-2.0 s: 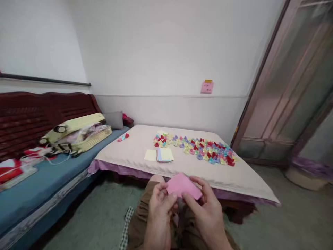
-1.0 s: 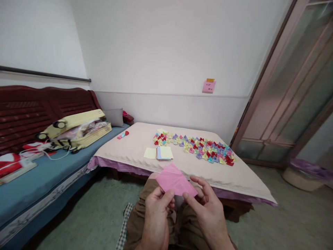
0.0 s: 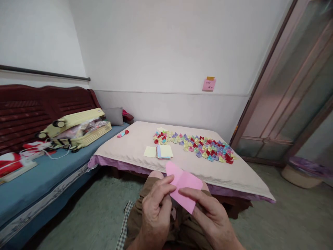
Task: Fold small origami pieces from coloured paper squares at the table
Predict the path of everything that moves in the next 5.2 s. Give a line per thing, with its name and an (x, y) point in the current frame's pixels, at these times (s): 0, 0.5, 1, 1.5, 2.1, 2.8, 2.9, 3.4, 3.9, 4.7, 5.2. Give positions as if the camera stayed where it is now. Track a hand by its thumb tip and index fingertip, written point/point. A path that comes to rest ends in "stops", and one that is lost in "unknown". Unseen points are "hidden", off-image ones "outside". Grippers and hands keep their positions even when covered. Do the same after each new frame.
pink origami paper: (183, 186) (182, 184) (181, 179) (182, 180) (182, 182) (177, 186) (177, 186) (178, 188) (182, 190) (180, 190) (181, 185)
left hand: (168, 193)/(178, 189) (172, 191)/(172, 179) (177, 195)/(175, 181) (177, 194)/(177, 183) (178, 193)/(165, 173) (181, 195)/(169, 176) (180, 195)/(168, 176) (175, 187)/(169, 178) (169, 187)/(167, 173) (171, 192)/(172, 194) (170, 189)/(170, 183)
right hand: (188, 203)/(181, 194) (185, 201)/(182, 196) (184, 185)/(190, 193) (185, 183)/(191, 192) (187, 185)/(193, 175) (188, 191)/(188, 181) (189, 192)/(188, 185) (185, 191)/(184, 186) (191, 193)/(188, 191) (191, 191)/(187, 193) (192, 189)/(189, 183)

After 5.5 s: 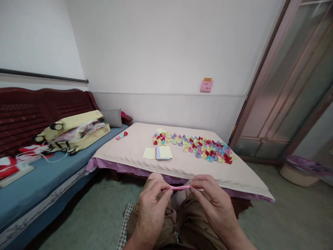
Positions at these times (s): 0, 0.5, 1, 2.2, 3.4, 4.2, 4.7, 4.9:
pink origami paper: (180, 187) (182, 195) (177, 196) (177, 199) (176, 203) (181, 215) stops
left hand: (170, 189)/(173, 192) (176, 195)/(180, 200) (168, 186)/(167, 192) (172, 190)/(172, 194) (174, 193)/(174, 194) (177, 197)/(178, 197) (173, 193)/(174, 194) (172, 187)/(174, 195)
right hand: (194, 187)/(189, 190) (186, 195)/(184, 197) (190, 194)/(187, 201) (179, 198)/(177, 199) (175, 203)/(172, 202) (183, 210)/(180, 202) (183, 211)/(183, 203) (183, 214)/(182, 204)

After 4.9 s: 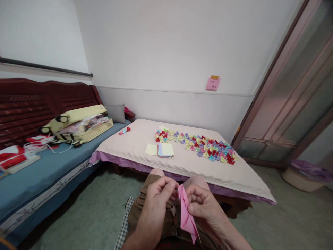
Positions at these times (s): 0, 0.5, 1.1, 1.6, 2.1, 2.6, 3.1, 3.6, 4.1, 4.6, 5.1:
pink origami paper: (185, 212) (185, 213) (186, 211) (186, 211) (185, 212) (186, 213) (187, 210) (183, 205) (187, 199) (188, 200) (186, 203)
left hand: (176, 182)/(178, 190) (180, 187)/(181, 195) (183, 191)/(179, 188) (178, 192)/(183, 194) (179, 186)/(182, 192) (182, 192)/(183, 198) (184, 191)/(183, 200) (179, 184)/(176, 195) (174, 180)/(175, 189) (183, 190)/(184, 199) (178, 191)/(178, 192)
right hand: (187, 209)/(185, 200) (188, 211)/(186, 201) (188, 208)/(186, 200) (186, 204)/(185, 198) (185, 206)/(186, 199) (186, 204)/(187, 198) (185, 199)/(185, 191) (189, 205)/(185, 206) (190, 195)/(188, 198) (188, 194)/(185, 188) (184, 195)/(181, 189)

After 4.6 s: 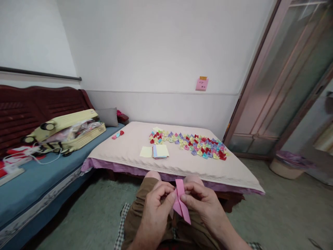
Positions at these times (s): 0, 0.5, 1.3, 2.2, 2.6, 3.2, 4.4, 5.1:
pink origami paper: (180, 201) (179, 205) (175, 199) (174, 205) (176, 215) (180, 217) (181, 218) (176, 195)
left hand: (175, 192)/(177, 201) (170, 193)/(170, 194) (172, 193)/(175, 192) (169, 187)/(172, 194) (172, 192)/(173, 195) (174, 198)/(180, 199) (177, 198)/(175, 193) (166, 187)/(172, 191)
right hand: (180, 195)/(177, 190) (176, 197)/(174, 190) (174, 198)/(171, 191) (177, 199)/(170, 190) (179, 206)/(173, 187) (179, 208)/(172, 185) (179, 205)/(175, 187) (191, 201)/(185, 203)

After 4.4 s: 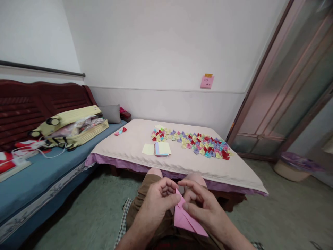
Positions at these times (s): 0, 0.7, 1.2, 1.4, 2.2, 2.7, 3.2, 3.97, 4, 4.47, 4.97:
pink origami paper: (184, 215) (179, 192) (179, 191) (179, 190) (180, 200) (179, 197) (181, 192) (182, 192) (182, 192) (180, 193) (180, 189)
left hand: (180, 196)/(178, 191) (169, 184)/(175, 188) (167, 183)/(173, 188) (164, 183)/(171, 187) (181, 201)/(185, 187) (178, 192)/(174, 177) (177, 189)/(177, 184) (176, 192)/(179, 184) (176, 192)/(179, 185) (179, 193)/(180, 191) (175, 196)/(179, 193)
right hand: (182, 203)/(178, 185) (195, 199)/(189, 200) (193, 198)/(189, 203) (195, 201)/(189, 203) (183, 195)/(181, 192) (182, 196)/(182, 198) (184, 191)/(184, 191) (186, 191)/(183, 178) (185, 191)/(183, 178) (181, 192)/(180, 188) (190, 195)/(184, 197)

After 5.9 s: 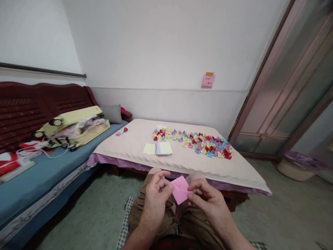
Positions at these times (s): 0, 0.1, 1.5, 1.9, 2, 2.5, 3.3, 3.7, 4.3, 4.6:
left hand: (173, 183)/(169, 174) (173, 183)/(170, 174) (177, 184)/(176, 180) (175, 185)/(176, 184) (176, 188)/(178, 185) (177, 190)/(181, 189) (178, 192)/(173, 179) (183, 198)/(184, 188) (183, 196)/(188, 202) (183, 197)/(187, 206)
right hand: (186, 193)/(188, 193) (186, 191)/(190, 190) (183, 186)/(183, 183) (182, 188)/(181, 186) (183, 187)/(182, 187) (183, 189)/(182, 189) (192, 201)/(188, 190) (192, 196)/(188, 200) (181, 193)/(179, 199) (181, 194)/(181, 202)

